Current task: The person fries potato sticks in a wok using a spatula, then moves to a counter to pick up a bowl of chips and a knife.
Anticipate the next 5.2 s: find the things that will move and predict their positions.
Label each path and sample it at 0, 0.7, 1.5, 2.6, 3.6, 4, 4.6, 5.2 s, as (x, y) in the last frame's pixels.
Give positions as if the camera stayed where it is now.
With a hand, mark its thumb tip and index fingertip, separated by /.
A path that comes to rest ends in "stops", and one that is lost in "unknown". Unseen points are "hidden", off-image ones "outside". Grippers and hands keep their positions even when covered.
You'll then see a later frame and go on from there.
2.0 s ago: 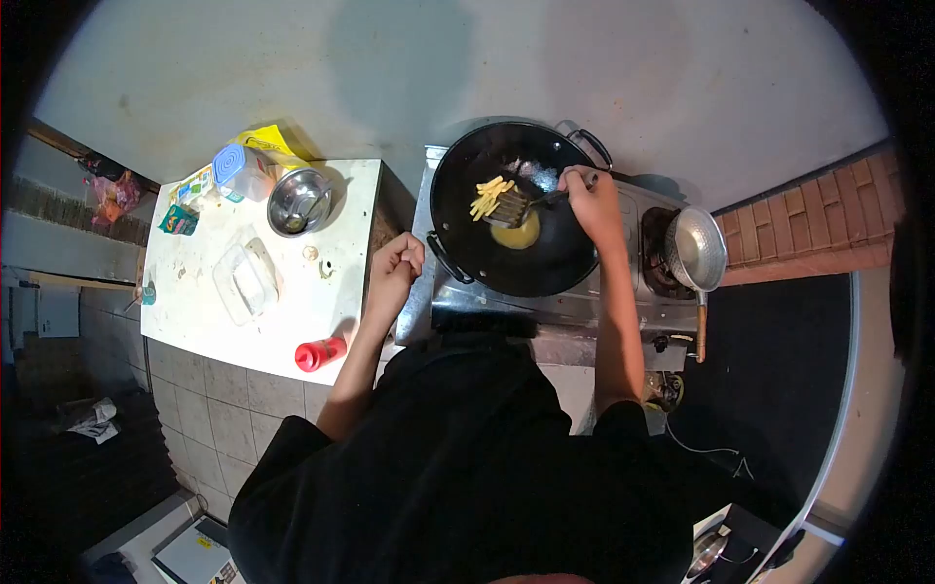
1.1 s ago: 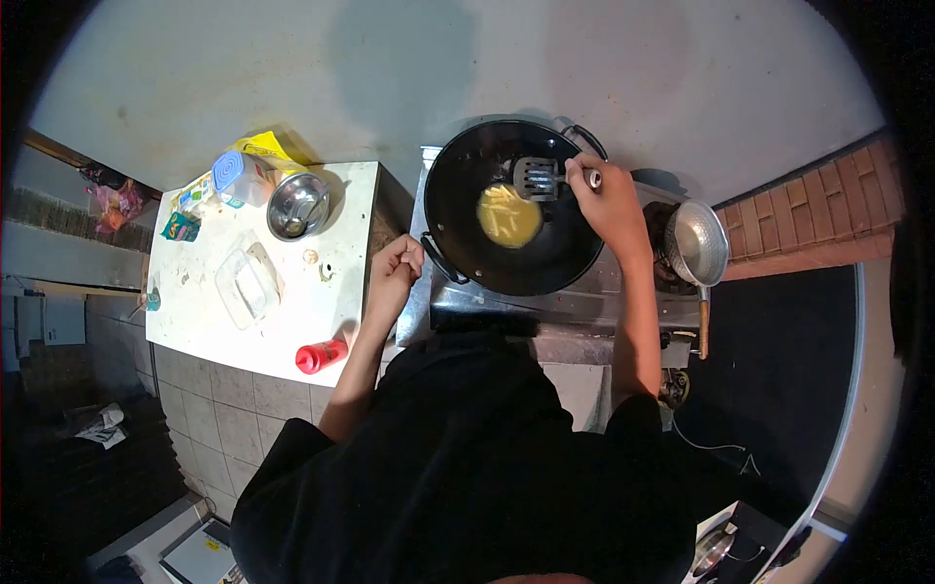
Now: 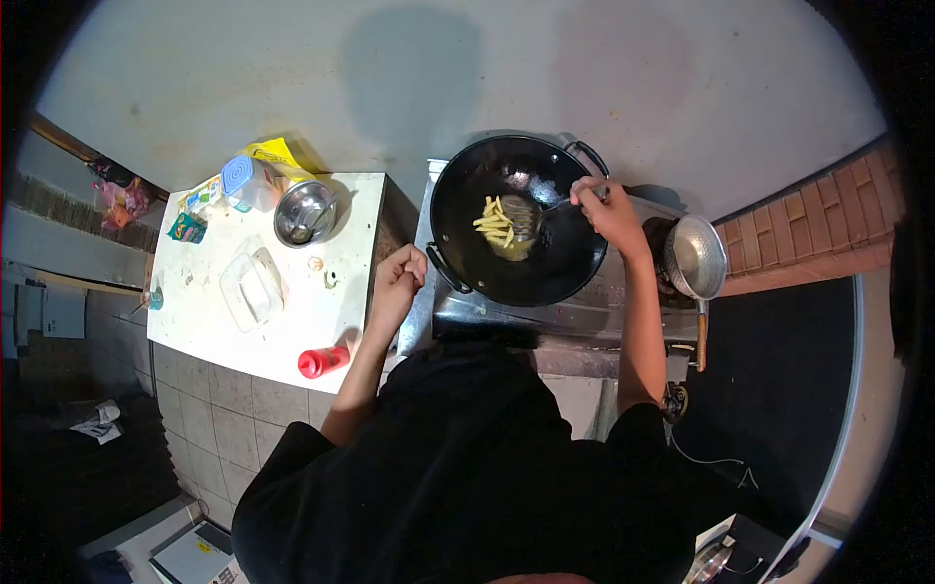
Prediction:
slotted metal spatula with grey handle: (548, 210) (558, 214) (541, 222) (589, 226) (542, 209) (538, 211) (564, 228) (536, 227)
batch of potato sticks: (495, 223) (508, 232) (496, 219) (514, 222) (496, 209) (514, 215) (504, 225) (492, 214)
right hand: (580, 188)/(580, 205) (579, 190)/(584, 200) (574, 194)/(570, 212) (605, 182)/(610, 197) (570, 182)/(568, 199) (551, 187)/(555, 196) (579, 190)/(584, 210) (584, 199)/(579, 213)

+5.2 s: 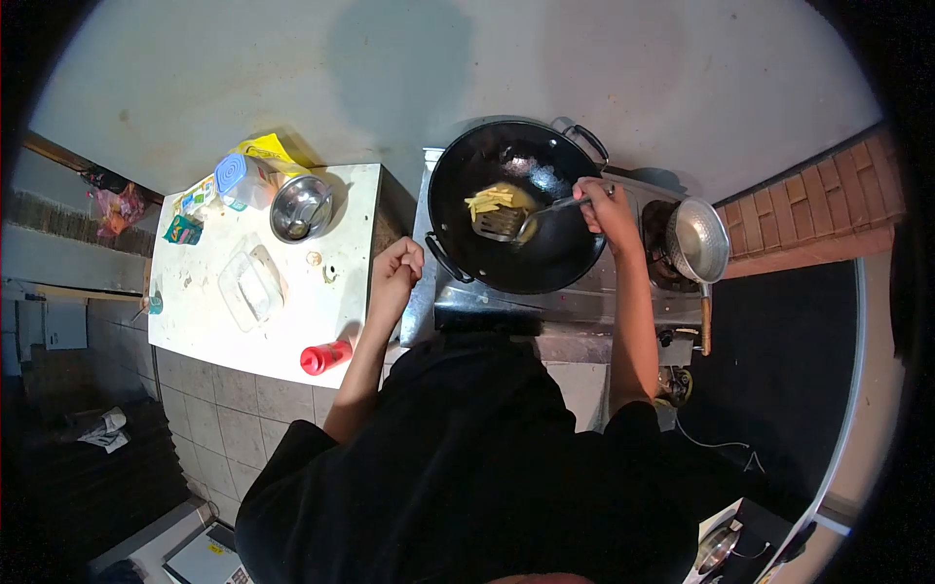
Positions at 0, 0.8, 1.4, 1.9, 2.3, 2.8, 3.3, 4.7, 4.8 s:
slotted metal spatula with grey handle: (536, 213) (566, 196) (554, 220) (540, 197) (548, 187) (588, 207) (542, 206) (530, 197) (528, 191)
batch of potato sticks: (491, 201) (509, 205) (509, 209) (495, 187) (502, 198) (510, 209) (493, 204) (510, 222) (510, 222)
right hand: (584, 184)/(580, 197) (581, 186)/(584, 187) (589, 192)/(585, 206) (574, 179)/(569, 194) (572, 169)/(575, 185) (604, 167)/(607, 179) (579, 182)/(573, 198) (549, 225)/(551, 217) (545, 221)/(546, 214)

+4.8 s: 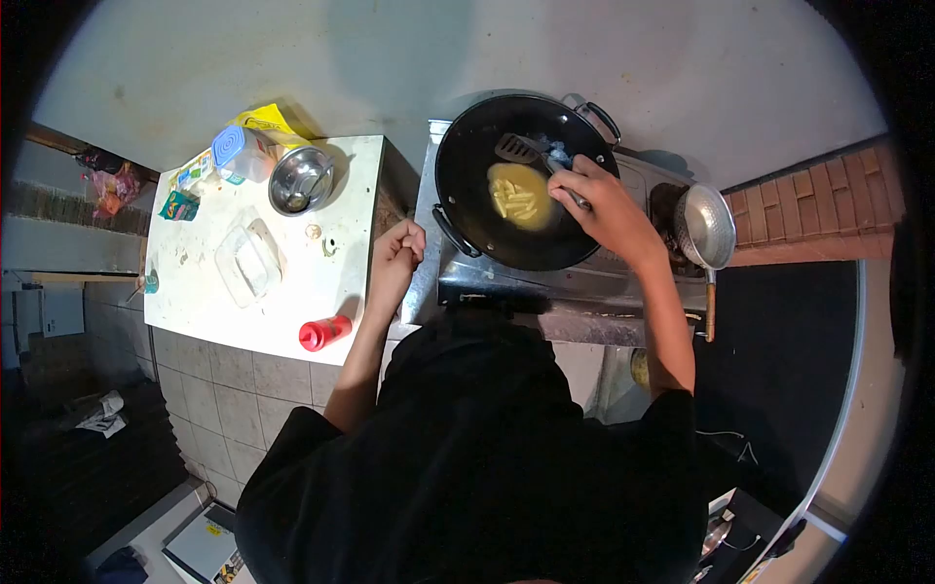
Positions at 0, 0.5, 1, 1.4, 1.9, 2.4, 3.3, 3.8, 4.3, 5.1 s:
slotted metal spatula with grey handle: (544, 164) (574, 177) (592, 194) (613, 174) (616, 181) (615, 191) (568, 202) (563, 200) (565, 174) (597, 206)
left hand: (411, 254)/(422, 248) (416, 256)/(428, 250) (423, 267)/(435, 259) (437, 300)/(447, 290) (437, 326)/(442, 317) (450, 295)/(446, 263) (477, 273)/(460, 242) (470, 266)/(453, 238) (455, 261)/(448, 242) (445, 256)/(447, 244)
right hand: (560, 195)/(561, 188) (610, 194)/(604, 190) (660, 207)/(648, 230) (651, 199)/(643, 217) (639, 211)/(638, 214) (632, 215)/(631, 223) (585, 218)/(584, 228) (577, 224)/(579, 230) (580, 213)/(583, 216) (617, 209)/(623, 221)

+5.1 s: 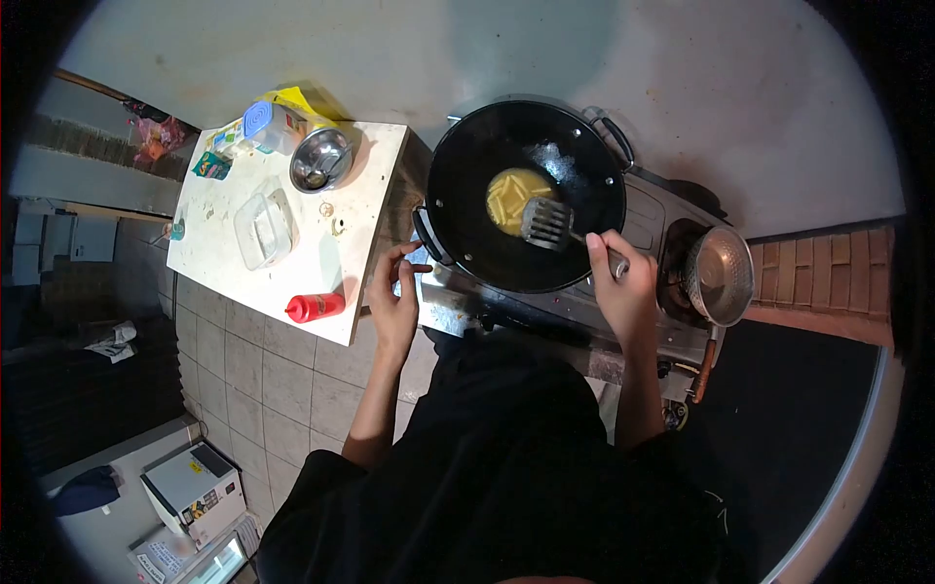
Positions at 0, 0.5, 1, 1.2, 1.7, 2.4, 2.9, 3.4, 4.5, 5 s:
slotted metal spatula with grey handle: (571, 235) (569, 211) (579, 190) (569, 194) (549, 200) (565, 189) (582, 192) (569, 211) (573, 212) (579, 229)
batch of potato sticks: (514, 200) (514, 200) (514, 200) (514, 200) (493, 192) (511, 184) (505, 197) (505, 197) (517, 205) (507, 208)
left hand: (407, 260)/(414, 248) (402, 260)/(407, 250) (384, 262)/(392, 254) (388, 262)/(396, 255) (394, 259)/(403, 253) (409, 254)/(418, 248) (404, 255)/(413, 249) (397, 258)/(406, 252) (410, 257)/(420, 251) (405, 267)/(416, 260)
right hand: (593, 242)/(600, 256) (593, 205)/(599, 209) (592, 156)/(608, 172) (595, 160)/(608, 180) (587, 180)/(590, 202) (596, 192)/(592, 211) (607, 179)/(612, 195) (598, 175)/(604, 200) (618, 186)/(612, 211) (624, 190)/(624, 220)

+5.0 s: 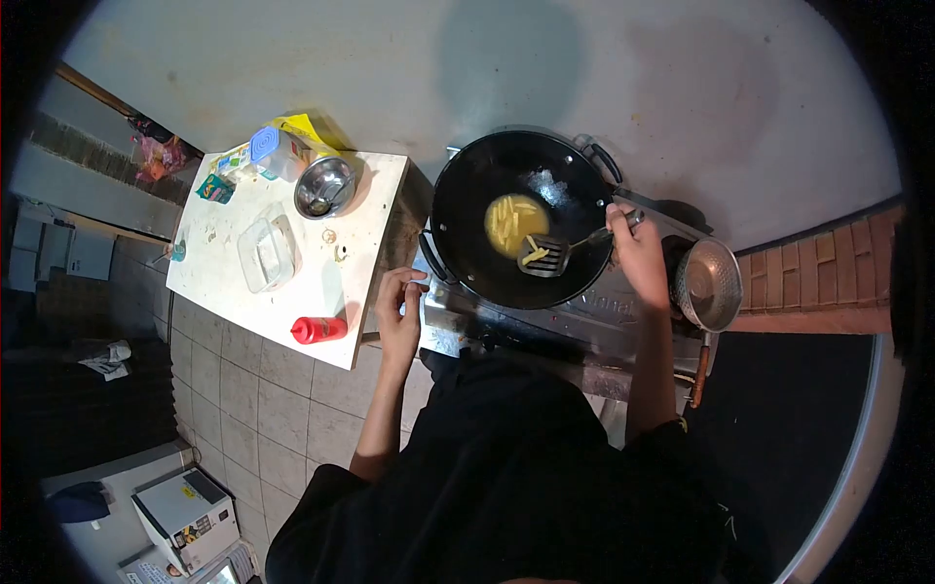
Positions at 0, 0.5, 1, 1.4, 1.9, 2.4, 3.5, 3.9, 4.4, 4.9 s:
slotted metal spatula with grey handle: (574, 245) (582, 222) (552, 219) (535, 215) (567, 208) (578, 199) (531, 207) (576, 201) (576, 211) (538, 217)
batch of potato sticks: (510, 226) (510, 226) (497, 218) (477, 208) (507, 211) (523, 209) (469, 204) (513, 207) (525, 216) (477, 220)
right hand: (613, 207)/(615, 234) (608, 191)/(616, 212) (588, 201)/(580, 211) (580, 201)/(565, 207) (608, 189)/(595, 198) (606, 176)/(601, 185) (579, 193)/(564, 199) (622, 176)/(608, 185) (611, 190)/(601, 199) (581, 202)/(568, 207)

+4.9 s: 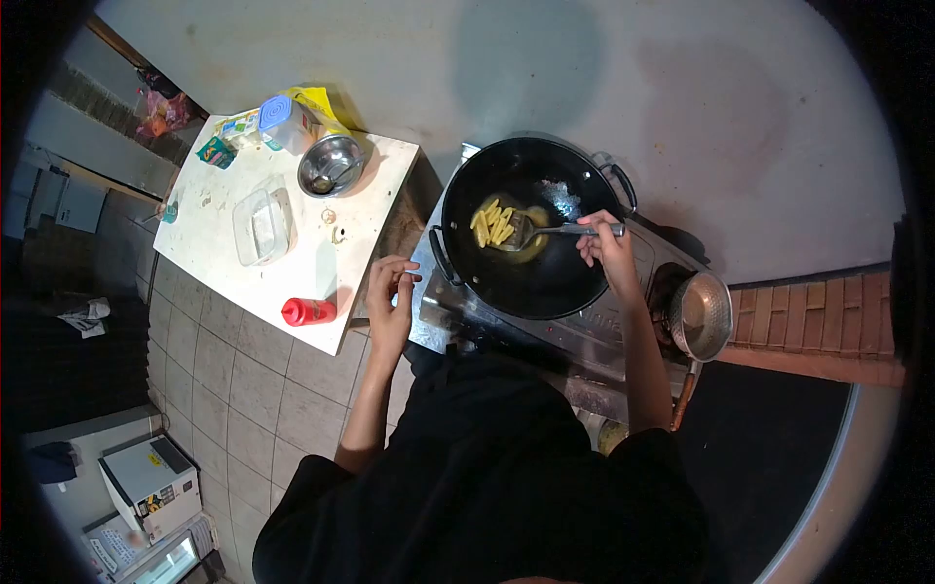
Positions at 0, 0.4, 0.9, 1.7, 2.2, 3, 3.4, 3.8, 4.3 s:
slotted metal spatula with grey handle: (552, 229) (552, 221) (571, 220) (559, 234) (545, 227) (578, 247) (588, 273) (607, 249) (587, 244)
batch of potato sticks: (494, 225) (492, 212) (513, 211) (506, 225) (489, 208) (518, 224) (534, 251) (563, 246) (547, 246)
right hand: (597, 221)/(582, 224) (595, 215)/(580, 220) (618, 214)/(603, 217) (600, 230)/(586, 230) (588, 223)/(575, 227) (628, 250)/(611, 252) (635, 278)/(620, 279) (648, 238)/(638, 244) (621, 227)/(611, 235)

